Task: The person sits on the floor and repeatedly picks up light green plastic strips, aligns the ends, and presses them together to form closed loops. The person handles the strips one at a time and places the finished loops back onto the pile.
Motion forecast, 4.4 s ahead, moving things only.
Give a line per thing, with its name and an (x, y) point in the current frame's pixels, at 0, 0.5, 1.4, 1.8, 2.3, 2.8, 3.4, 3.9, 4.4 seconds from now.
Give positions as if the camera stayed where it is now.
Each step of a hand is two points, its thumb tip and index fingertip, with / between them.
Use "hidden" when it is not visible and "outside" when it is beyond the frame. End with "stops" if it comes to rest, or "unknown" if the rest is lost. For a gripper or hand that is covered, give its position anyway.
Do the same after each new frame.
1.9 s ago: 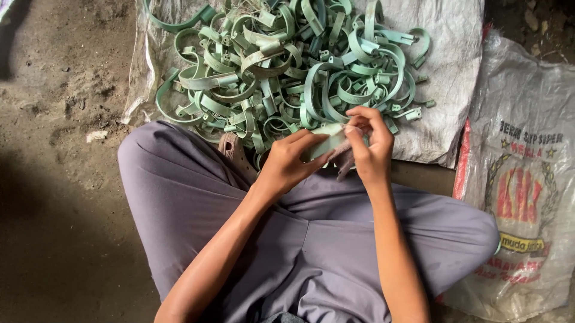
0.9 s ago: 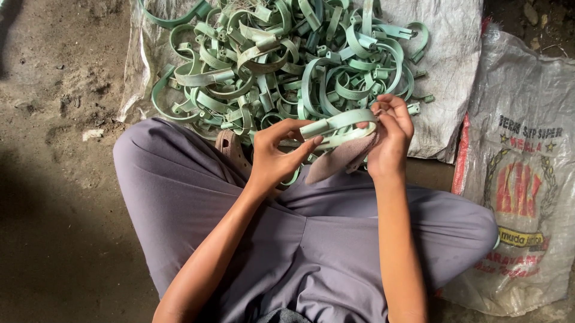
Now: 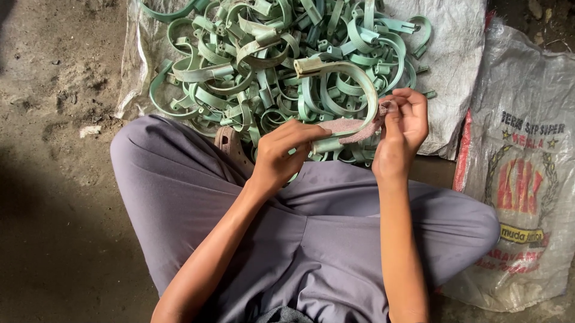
light green curved plastic strip: (367, 94) (347, 95) (308, 160) (260, 131) (262, 130) (264, 131) (275, 118) (278, 120) (272, 119)
small pinkish cloth: (361, 129) (351, 130) (334, 162) (340, 151) (339, 146) (341, 150) (345, 141) (396, 121) (392, 121)
left hand: (307, 132)/(329, 133) (311, 133)/(328, 129) (322, 147)/(327, 125) (327, 152)/(335, 133) (320, 143)/(333, 133) (322, 146)/(335, 136) (323, 143)/(337, 137) (328, 146)/(341, 140) (322, 142)/(334, 132)
right hand: (395, 102)/(399, 94) (346, 121)/(357, 115) (337, 137)/(342, 126) (341, 126)/(341, 125) (337, 132)/(329, 146) (345, 122)/(340, 138) (348, 125)/(343, 145) (348, 134)/(345, 156) (344, 135)/(335, 157)

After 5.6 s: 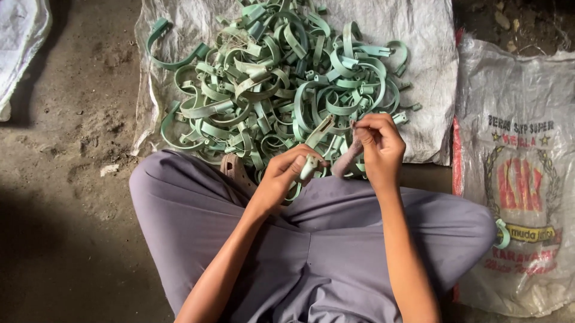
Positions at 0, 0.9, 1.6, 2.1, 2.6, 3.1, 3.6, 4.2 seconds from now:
light green curved plastic strip: (312, 148) (307, 158) (291, 156) (294, 179) (303, 147) (299, 152) (294, 155) (293, 151)
small pinkish cloth: (347, 157) (344, 169) (308, 175) (317, 181) (311, 179) (371, 149) (370, 145) (331, 151)
left hand: (305, 153)/(324, 164) (293, 153)/(290, 166) (254, 138)/(259, 159) (253, 124)/(258, 123) (312, 164)/(309, 136) (311, 160)/(311, 143) (298, 161)/(306, 152) (297, 158)/(303, 152)
right hand: (359, 123)/(356, 126) (350, 138)/(344, 137) (337, 140)/(338, 136) (327, 153)/(325, 152) (329, 154)/(327, 149) (333, 140)/(327, 140) (332, 143)/(313, 149) (343, 134)/(335, 139)

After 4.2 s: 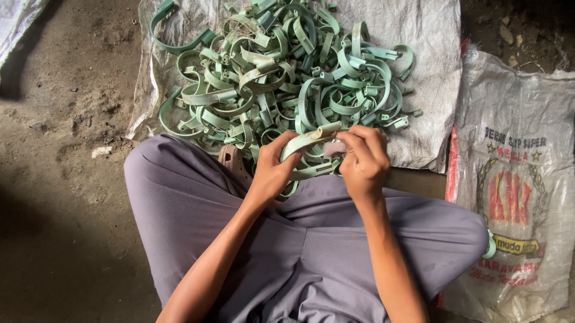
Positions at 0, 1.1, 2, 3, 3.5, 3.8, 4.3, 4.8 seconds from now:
light green curved plastic strip: (296, 145) (303, 144) (303, 143) (307, 150) (304, 145) stops
small pinkish cloth: (336, 148) (331, 148) (335, 148) (347, 148) (353, 148) (342, 144) (325, 154) (334, 148)
left hand: (300, 152)/(306, 147) (308, 153)/(312, 150) (308, 148)/(315, 151) (313, 153)/(318, 159) (307, 151)/(316, 152) (307, 150)/(315, 149) (309, 157)/(313, 151) (306, 152)/(312, 147)
right hand: (349, 132)/(341, 136) (348, 131)/(338, 134) (350, 130)/(342, 132) (356, 130)/(346, 137) (353, 131)/(349, 141) (351, 130)/(349, 137) (337, 135)/(331, 141) (345, 129)/(340, 133)

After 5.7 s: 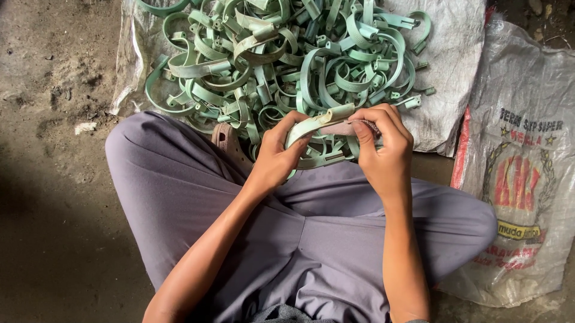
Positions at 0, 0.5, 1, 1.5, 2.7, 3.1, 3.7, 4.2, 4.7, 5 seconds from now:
right hand: (358, 114)/(354, 117) (347, 117)/(347, 118) (347, 118)/(351, 113) (349, 118)/(359, 124) (337, 129)/(356, 140) (335, 127)/(353, 137) (342, 119)/(360, 127) (335, 128)/(355, 140) (335, 126)/(352, 136) (368, 113)/(391, 127)

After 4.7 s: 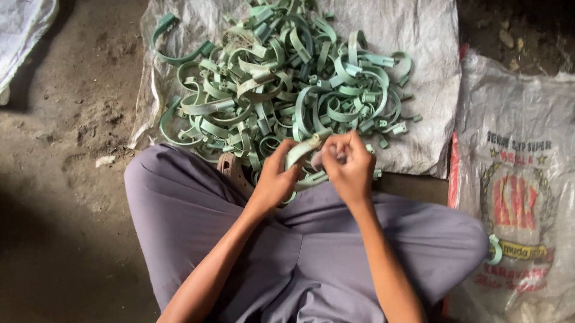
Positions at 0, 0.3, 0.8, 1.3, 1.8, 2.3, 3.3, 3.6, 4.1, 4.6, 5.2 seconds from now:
light green curved plastic strip: (297, 153) (293, 148) (301, 157) (304, 154) (303, 155) (302, 155) (308, 158) (301, 151) (304, 158) stops
small pinkish cloth: (325, 158) (335, 148) (323, 156) (339, 147) (333, 149) (328, 155) (306, 137) (321, 152) (319, 159) (322, 152) hidden
left hand: (301, 164)/(307, 155) (296, 157)/(305, 152) (304, 162)/(312, 157) (305, 163)/(312, 155) (306, 163)/(313, 156) (306, 164)/(312, 155) (314, 168)/(310, 153) (308, 159)/(303, 147) (312, 167)/(308, 153) stops
right hand: (323, 151)/(337, 158) (350, 138)/(369, 148) (331, 148)/(344, 158) (340, 140)/(351, 151) (334, 144)/(346, 152) (342, 145)/(357, 150) (324, 142)/(319, 142) (325, 141)/(320, 145) (318, 146)/(315, 149) (326, 146)/(317, 150) (321, 149)/(314, 155)

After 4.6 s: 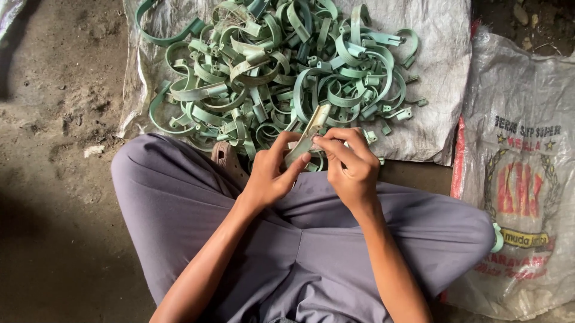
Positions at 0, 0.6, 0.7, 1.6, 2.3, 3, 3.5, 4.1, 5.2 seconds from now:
light green curved plastic strip: (303, 146) (302, 150) (304, 149) (315, 145) (313, 145) (317, 141) (311, 141) (307, 130) (295, 141)
left hand: (307, 157)/(305, 143) (309, 161)/(307, 144) (310, 160)/(309, 142) (292, 156)/(308, 152) (290, 161)/(306, 155) (300, 156)/(311, 147) (298, 156)/(304, 149) (297, 148)/(298, 145) (302, 150)/(299, 138)
right hand: (324, 136)/(315, 141) (319, 140)/(311, 147) (330, 137)/(322, 145) (337, 123)/(336, 130) (327, 131)/(329, 138) (334, 131)/(329, 149) (322, 137)/(319, 145) (311, 140)/(311, 136) (314, 133)/(308, 130)

